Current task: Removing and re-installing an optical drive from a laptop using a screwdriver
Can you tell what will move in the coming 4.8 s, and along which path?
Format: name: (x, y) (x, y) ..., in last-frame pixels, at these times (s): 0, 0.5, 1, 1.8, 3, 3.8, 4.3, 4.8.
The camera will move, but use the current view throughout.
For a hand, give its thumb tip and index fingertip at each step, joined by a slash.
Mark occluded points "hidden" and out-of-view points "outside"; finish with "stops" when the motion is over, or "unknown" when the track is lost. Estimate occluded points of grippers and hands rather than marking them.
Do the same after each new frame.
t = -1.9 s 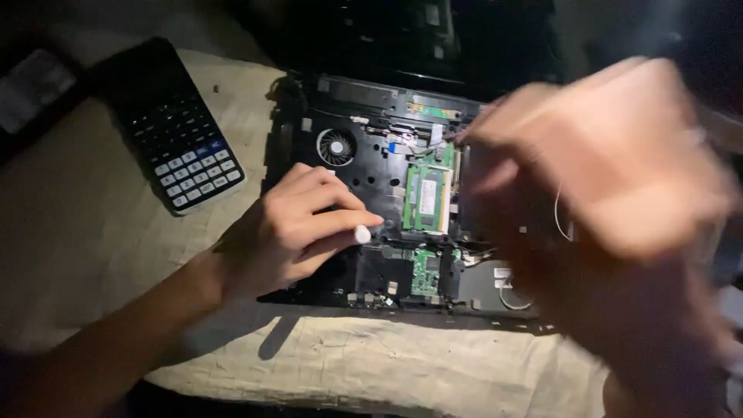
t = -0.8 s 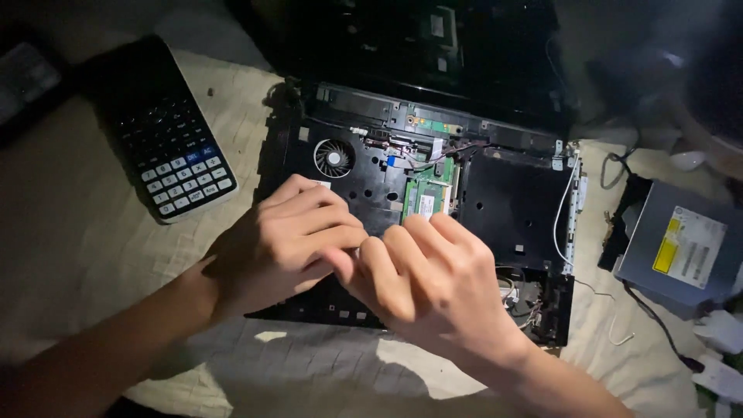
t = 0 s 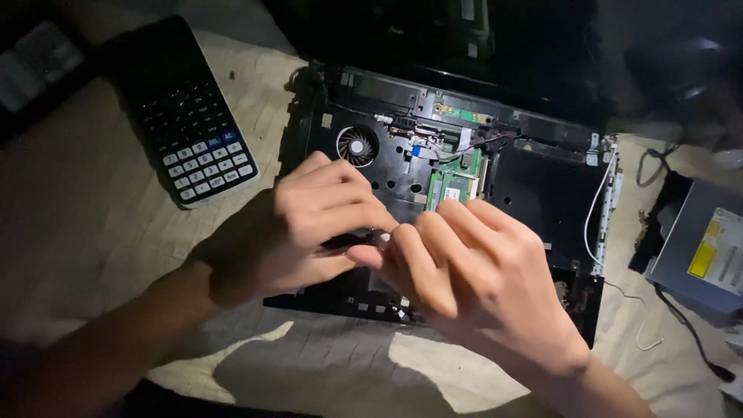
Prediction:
left hand: (382, 245)/(390, 221) (372, 227)/(384, 242) (385, 247)/(371, 235) (383, 247)/(377, 234) (383, 242)/(405, 219) (376, 234)/(370, 248) (378, 246)/(397, 230) (385, 244)/(379, 247)
right hand: (356, 247)/(423, 267) (397, 244)/(400, 236) (359, 239)/(415, 256) (342, 249)/(423, 268) (404, 245)/(403, 230) (375, 246)/(384, 233) (362, 247)/(419, 268) (383, 249)/(383, 240)

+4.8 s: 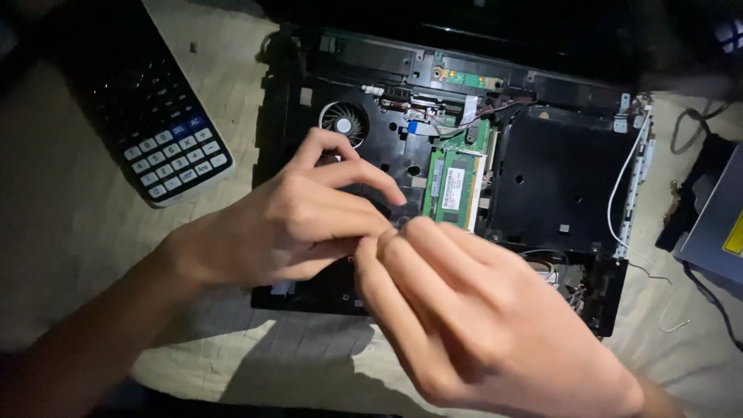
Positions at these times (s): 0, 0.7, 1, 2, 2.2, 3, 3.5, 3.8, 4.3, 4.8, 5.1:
small white screwdriver: (375, 233) (376, 232) (377, 232) (370, 230) (372, 230) (376, 235) (364, 234) (356, 234) (342, 233) (324, 218) (311, 222)
left hand: (381, 242)/(374, 245) (388, 228)/(372, 221) (377, 233)/(387, 228) (375, 237)/(384, 230) (377, 232)/(382, 221) (377, 221)/(377, 229) (379, 232)/(380, 223) (382, 234)/(377, 229) (298, 185)/(319, 179) (297, 196)/(309, 193) (304, 221)/(317, 200)
right hand: (374, 256)/(375, 243) (356, 242)/(418, 248) (379, 241)/(413, 260) (370, 237)/(403, 268) (372, 233)/(402, 268) (395, 238)/(411, 267) (381, 237)/(401, 276) (379, 241)/(403, 276) (353, 240)/(394, 263) (336, 221)/(380, 242) (317, 233)/(358, 246)

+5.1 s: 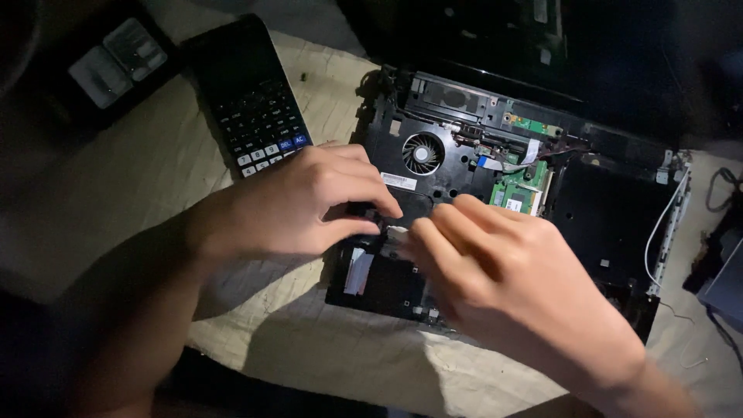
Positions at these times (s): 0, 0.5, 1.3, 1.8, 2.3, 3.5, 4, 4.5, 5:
left hand: (379, 232)/(394, 216) (404, 239)/(382, 239) (412, 245)/(409, 231) (392, 247)/(397, 249) (383, 249)/(398, 226) (403, 234)/(390, 236) (382, 236)/(392, 238) (389, 248)/(384, 233) (390, 231)/(386, 248)
right hand: (403, 246)/(437, 260) (387, 235)/(429, 248) (376, 239)/(434, 265) (401, 267)/(398, 240) (370, 246)/(418, 247) (365, 244)/(431, 265) (402, 245)/(404, 228) (363, 235)/(423, 256) (397, 259)/(407, 262)

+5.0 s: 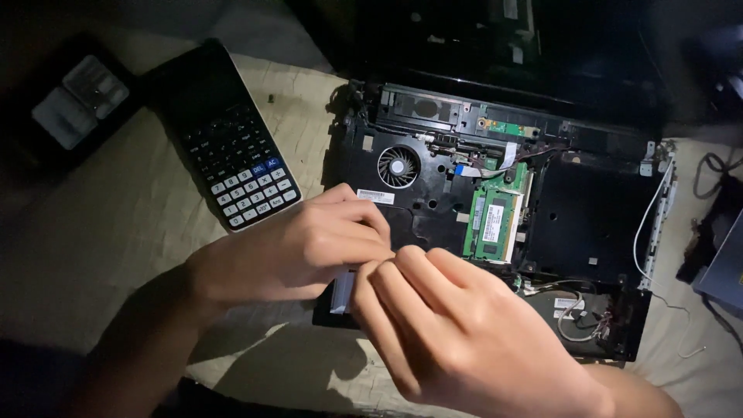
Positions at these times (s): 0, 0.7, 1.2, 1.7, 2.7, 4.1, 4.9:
left hand: (369, 253)/(366, 272) (372, 264)/(370, 253) (374, 251)/(368, 261) (371, 244)/(360, 261) (373, 261)/(377, 260) (369, 219)/(385, 205) (376, 222)/(385, 228)
right hand: (371, 290)/(384, 289) (350, 262)/(401, 293) (386, 275)/(388, 267) (396, 263)/(394, 301) (360, 266)/(397, 312) (390, 218)/(431, 243) (382, 256)/(383, 244)

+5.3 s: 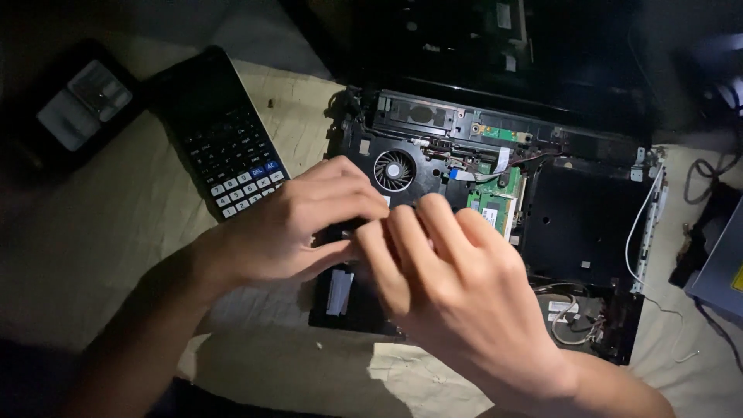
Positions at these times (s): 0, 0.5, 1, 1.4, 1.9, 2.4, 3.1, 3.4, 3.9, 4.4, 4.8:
left hand: (379, 250)/(385, 223) (380, 251)/(382, 235) (352, 226)/(383, 233) (360, 222)/(384, 223) (384, 245)/(380, 232) (375, 234)/(392, 234) (380, 228)/(376, 232) (386, 240)/(380, 223) (379, 224)/(376, 231) (382, 236)/(392, 217) (381, 242)/(389, 232)
right hand: (386, 230)/(391, 251) (353, 240)/(412, 255) (379, 263)/(368, 233) (393, 232)/(391, 224) (363, 228)/(420, 259) (386, 233)/(399, 242) (372, 220)/(400, 263) (405, 225)/(416, 259) (383, 252)/(388, 246) (409, 229)/(404, 229) (367, 235)/(402, 244)

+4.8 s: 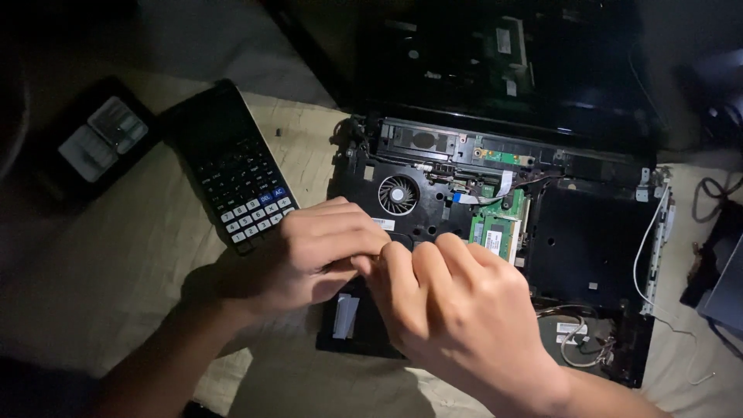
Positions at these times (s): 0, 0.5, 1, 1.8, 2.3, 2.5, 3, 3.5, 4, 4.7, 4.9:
small white screwdriver: hidden hidden hidden hidden (663, 354) (611, 364) (559, 347) (554, 355) (549, 359) hidden hidden
left hand: (382, 268)/(390, 258) (377, 267)/(389, 265) (384, 278)/(403, 257) (359, 264)/(369, 203) (369, 247)/(380, 199) (374, 217)/(387, 183) (474, 270)/(489, 254) (474, 274)/(485, 266) (470, 273)/(482, 261) (428, 249)/(453, 239) (412, 230)/(428, 219)
right hand: (368, 262)/(402, 270) (395, 257)/(393, 254) (406, 254)/(401, 275) (413, 261)/(415, 255) (627, 348)/(623, 344) (607, 369)/(593, 365) (531, 342)/(541, 344) (524, 343)/(538, 345) (521, 345)/(533, 341) (510, 337)/(522, 348) (514, 335)/(507, 333)

